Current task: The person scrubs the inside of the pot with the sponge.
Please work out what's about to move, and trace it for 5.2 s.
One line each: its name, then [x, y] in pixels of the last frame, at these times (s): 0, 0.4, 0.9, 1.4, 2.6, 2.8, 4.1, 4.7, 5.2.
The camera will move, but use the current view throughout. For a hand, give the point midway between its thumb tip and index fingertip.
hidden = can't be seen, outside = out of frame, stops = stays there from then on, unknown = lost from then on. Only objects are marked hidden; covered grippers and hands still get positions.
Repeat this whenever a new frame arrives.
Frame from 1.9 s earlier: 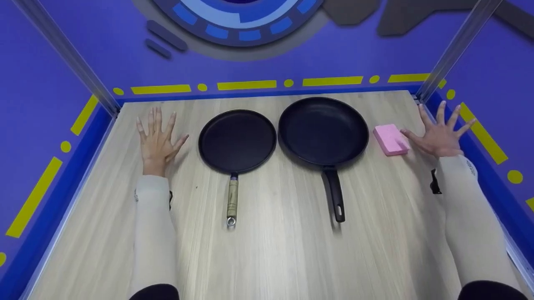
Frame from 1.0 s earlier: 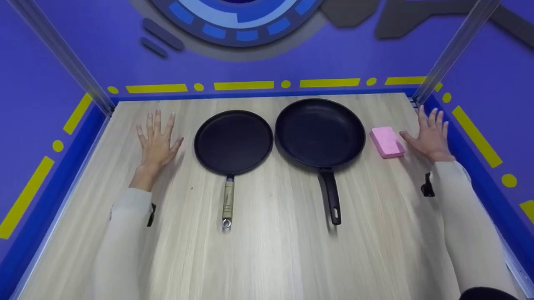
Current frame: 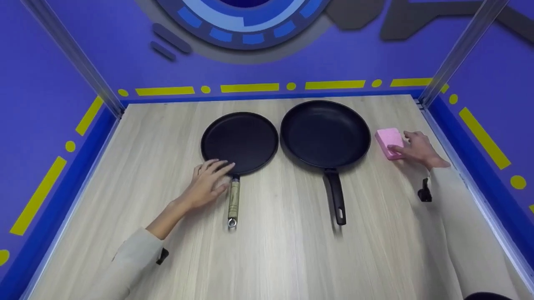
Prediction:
pink sponge: hidden [390, 142] [390, 142] [396, 135] [312, 116] [287, 124] [247, 157] [243, 160] [233, 159]

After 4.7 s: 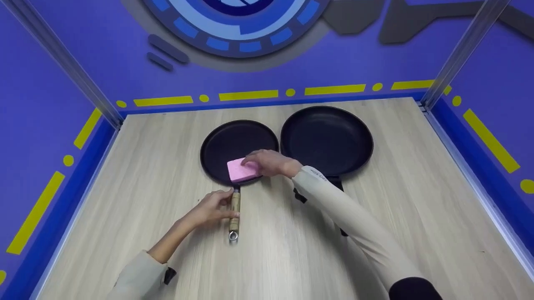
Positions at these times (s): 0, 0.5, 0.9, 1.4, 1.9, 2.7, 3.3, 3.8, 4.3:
pink sponge: [244, 170] [233, 169] [224, 163] [216, 149] [230, 134] [257, 131] [262, 135] [262, 146] [250, 161]
right hand: [254, 171] [240, 176] [231, 168] [222, 156] [233, 142] [256, 141] [266, 148] [263, 158] [255, 174]

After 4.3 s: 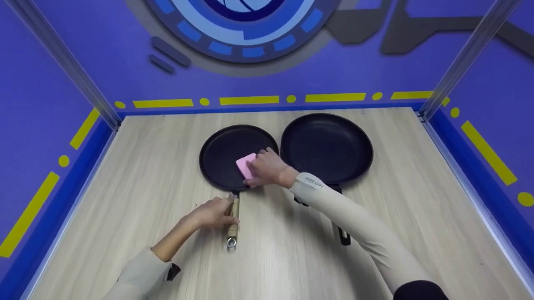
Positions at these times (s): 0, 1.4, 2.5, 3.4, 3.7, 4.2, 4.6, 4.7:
pink sponge: [249, 167] [215, 163] [241, 133] [252, 147] [248, 159] [247, 160] [231, 170] [225, 171]
right hand: [254, 179] [218, 171] [240, 141] [256, 158] [253, 169] [252, 170] [236, 178] [230, 179]

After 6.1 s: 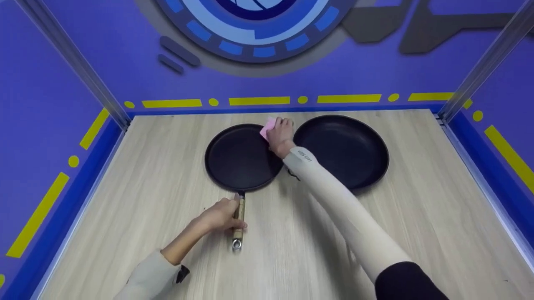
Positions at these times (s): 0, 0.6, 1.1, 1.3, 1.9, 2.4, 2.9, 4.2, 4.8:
pink sponge: [271, 130] [279, 164] [276, 173] [277, 172] [249, 176] [243, 175] [244, 176] [231, 166] [238, 141]
right hand: [275, 142] [279, 168] [277, 180] [274, 179] [254, 183] [251, 182] [250, 183] [234, 173] [241, 149]

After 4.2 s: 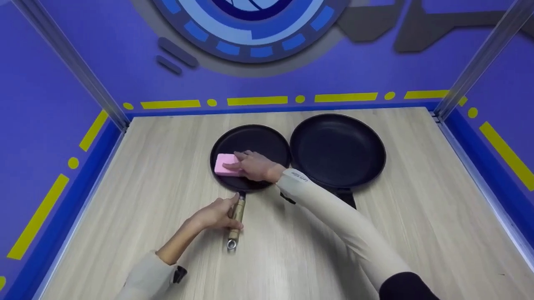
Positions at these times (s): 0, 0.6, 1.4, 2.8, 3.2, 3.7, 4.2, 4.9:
pink sponge: [229, 165] [237, 141] [226, 154] [246, 137] [232, 151] [233, 166] [250, 138] [236, 171]
right hand: [233, 172] [240, 149] [234, 162] [246, 148] [238, 155] [239, 172] [256, 145] [243, 177]

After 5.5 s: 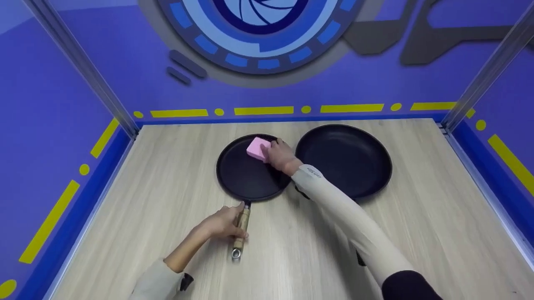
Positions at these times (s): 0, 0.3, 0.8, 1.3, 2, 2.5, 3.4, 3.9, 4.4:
pink sponge: [260, 150] [250, 184] [262, 151] [262, 160] [268, 152] [264, 175] [268, 163] [267, 168] [256, 182]
right hand: [269, 159] [257, 187] [269, 160] [270, 168] [276, 163] [272, 181] [275, 168] [275, 174] [263, 188]

